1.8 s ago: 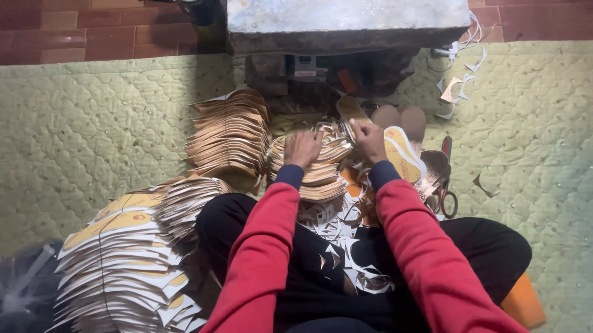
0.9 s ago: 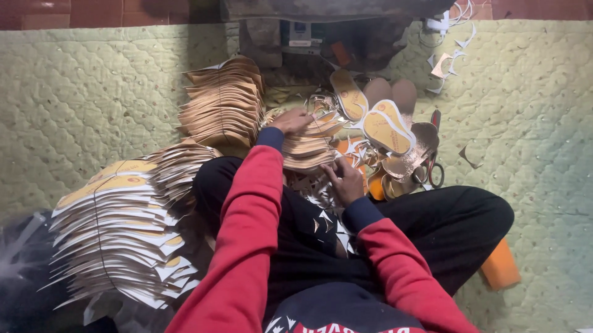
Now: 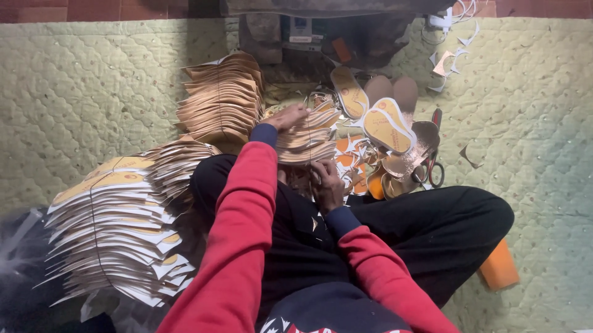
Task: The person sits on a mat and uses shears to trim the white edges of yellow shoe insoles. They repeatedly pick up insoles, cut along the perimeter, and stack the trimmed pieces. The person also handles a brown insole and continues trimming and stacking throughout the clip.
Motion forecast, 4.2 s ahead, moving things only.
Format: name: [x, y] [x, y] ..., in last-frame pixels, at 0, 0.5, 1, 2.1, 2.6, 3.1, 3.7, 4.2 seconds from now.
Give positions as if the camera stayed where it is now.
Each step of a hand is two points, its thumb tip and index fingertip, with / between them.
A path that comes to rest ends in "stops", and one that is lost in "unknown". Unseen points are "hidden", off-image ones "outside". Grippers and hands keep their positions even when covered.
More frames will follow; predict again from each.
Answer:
banded bundle of yellow insoles: [306, 137] [307, 137] [317, 121] [340, 139] [338, 141] [350, 157] [347, 164] [346, 163]
small stack of yellow insoles: [388, 127] [388, 127] [388, 127] [380, 119] [383, 96] [363, 100] [351, 97] [343, 104]
left hand: [313, 113]/[306, 118] [301, 120]/[300, 122] [323, 108]/[305, 101] [346, 133]/[330, 104] [336, 132]/[340, 120] [351, 142]/[335, 127] [341, 145]/[339, 137] [343, 144]/[335, 136]
right hand: [311, 172]/[310, 165] [305, 181]/[309, 168] [327, 148]/[337, 138] [376, 126]/[401, 100] [383, 90]/[385, 88] [363, 93]/[367, 97] [353, 89]/[357, 90] [341, 96]/[350, 86]

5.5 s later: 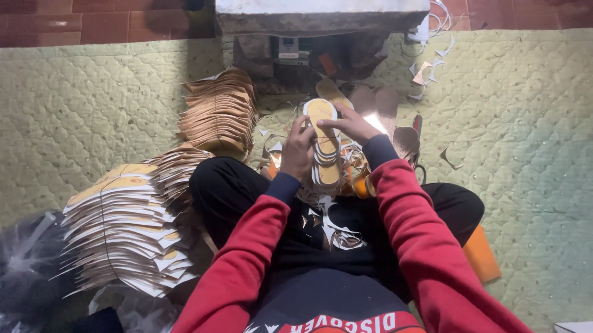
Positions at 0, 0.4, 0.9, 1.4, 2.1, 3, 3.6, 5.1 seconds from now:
banded bundle of yellow insoles: [324, 159] [325, 155] [326, 152] [328, 144] [322, 144] [324, 156] [322, 152] [324, 139]
small stack of yellow insoles: [322, 128] [325, 131] [326, 141] hidden hidden hidden hidden hidden
yellow insole: [333, 94] [333, 94] [333, 94] [335, 90] [348, 87] [327, 88] [318, 125] hidden
left hand: [315, 136]/[313, 140] [310, 130]/[314, 134] [310, 131]/[312, 133] [317, 139]/[313, 135] [323, 138]/[311, 135] [321, 141]/[312, 136] [320, 135]/[310, 132] [332, 148]/[314, 137]
right hand: [315, 124]/[320, 107] [318, 127]/[329, 102] [317, 122]/[329, 114] [335, 100]/[346, 93] [342, 106]/[355, 87] [333, 72]/[346, 62] [314, 105]/[324, 98] [369, 126]/[385, 113]

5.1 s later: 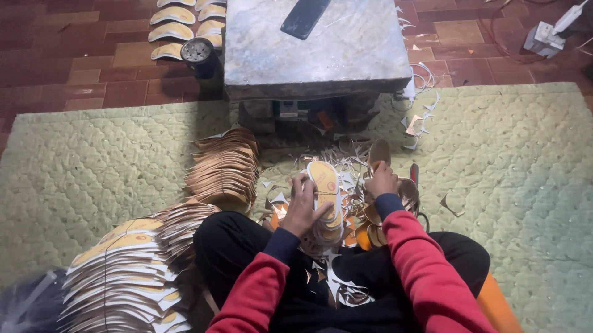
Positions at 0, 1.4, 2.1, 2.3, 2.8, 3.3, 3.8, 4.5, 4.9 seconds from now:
banded bundle of yellow insoles: [325, 196] [325, 219] [317, 215] [317, 216] [314, 205] [313, 201] [314, 204] [318, 204] [320, 206]
brown-backed yellow insoles: [379, 159] [320, 160] [314, 165] [314, 169] [310, 173] [310, 170] [311, 177] hidden hidden
left hand: [333, 205]/[315, 195] [331, 208]/[314, 204] [299, 196]/[301, 195] [299, 199]/[301, 194] [301, 197]/[305, 195] [304, 196]/[307, 192] [303, 192]/[303, 177] [303, 186]/[309, 188] [301, 192]/[308, 187]
right hand: [368, 179]/[382, 166] [323, 161]/[333, 157] [315, 168]/[321, 167] [313, 172]/[319, 169] [313, 175]/[332, 154] [314, 202]/[312, 198] [322, 192]/[324, 191] [325, 188]/[329, 186] [326, 184]/[329, 182]

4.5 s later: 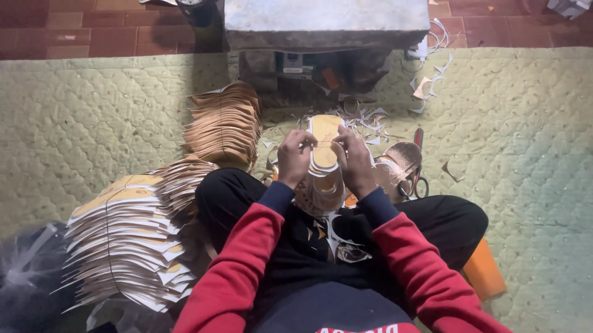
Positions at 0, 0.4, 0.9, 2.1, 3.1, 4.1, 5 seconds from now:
banded bundle of yellow insoles: [324, 159] [325, 162] [328, 170] [323, 170] [325, 167] [333, 167] [326, 156]
left hand: [308, 141]/[315, 143] [306, 148]/[314, 142] [309, 147]/[317, 140] [328, 156]/[306, 149] [323, 162]/[318, 160] [344, 152]/[331, 147] [335, 168]/[319, 156]
right hand: [332, 143]/[336, 141] [333, 139]/[336, 138] [333, 143]/[335, 140] [335, 172]/[334, 154] [343, 166]/[338, 150] [356, 159]/[352, 146] [353, 157]/[357, 147]

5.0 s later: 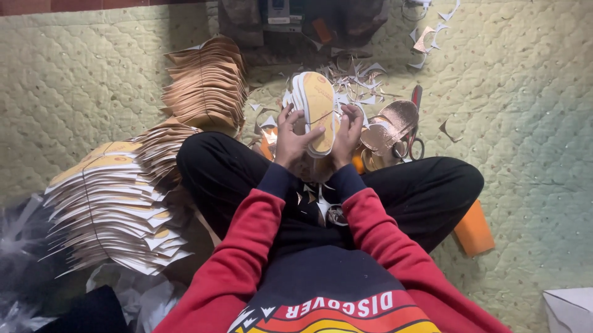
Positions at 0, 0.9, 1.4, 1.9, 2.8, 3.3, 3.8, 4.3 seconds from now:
banded bundle of yellow insoles: [315, 117] [315, 126] [319, 124] [322, 127] [322, 127] [325, 129] [326, 132] [330, 127]
left hand: [323, 128]/[307, 117] [329, 150]/[303, 129] [327, 147]/[307, 114] [332, 150]/[307, 119] [313, 106]/[296, 116] [312, 113]/[298, 118] [314, 140]/[300, 115] [323, 132]/[312, 123]
right hand: [344, 117]/[348, 106] [325, 118]/[328, 123] [324, 121]/[332, 112] [330, 122]/[338, 116] [323, 130]/[333, 113] [327, 147]/[344, 126] [335, 150]/[353, 129] [331, 144]/[364, 115]

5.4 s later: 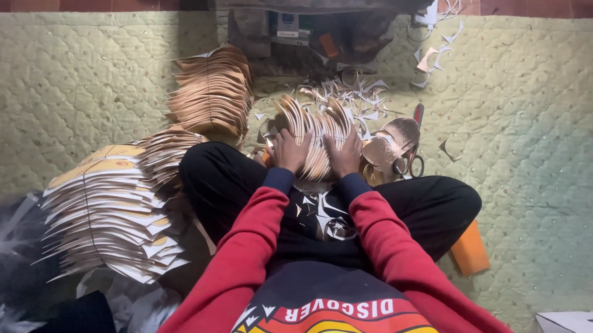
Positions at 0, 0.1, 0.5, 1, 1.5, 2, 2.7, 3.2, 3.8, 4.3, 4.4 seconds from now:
banded bundle of yellow insoles: [316, 137] [314, 141] [314, 147] [313, 145] [315, 147] [321, 140] [334, 136] [320, 138] [326, 140] stops
shiny brown insole stack: [391, 144] [391, 144] [391, 144] [391, 144] [391, 144] [391, 144] [391, 144] [404, 137] [396, 134] [374, 151] [371, 152]
left hand: [313, 130]/[290, 138] [307, 128]/[287, 139] [303, 143]/[285, 145] [302, 141]/[277, 128] [308, 143]/[288, 145] [327, 151]/[293, 134] [310, 134]/[311, 137] [338, 130]/[305, 113] [343, 131]/[313, 117] stops
right hand: [323, 137]/[350, 125] [323, 140]/[351, 127] [326, 150]/[353, 137] [322, 154]/[355, 140] [325, 156]/[352, 153] [333, 146]/[359, 138] [342, 136]/[358, 126] [372, 131]/[389, 124] [378, 150]/[400, 143] [364, 159]/[385, 153] [362, 160]/[389, 154]

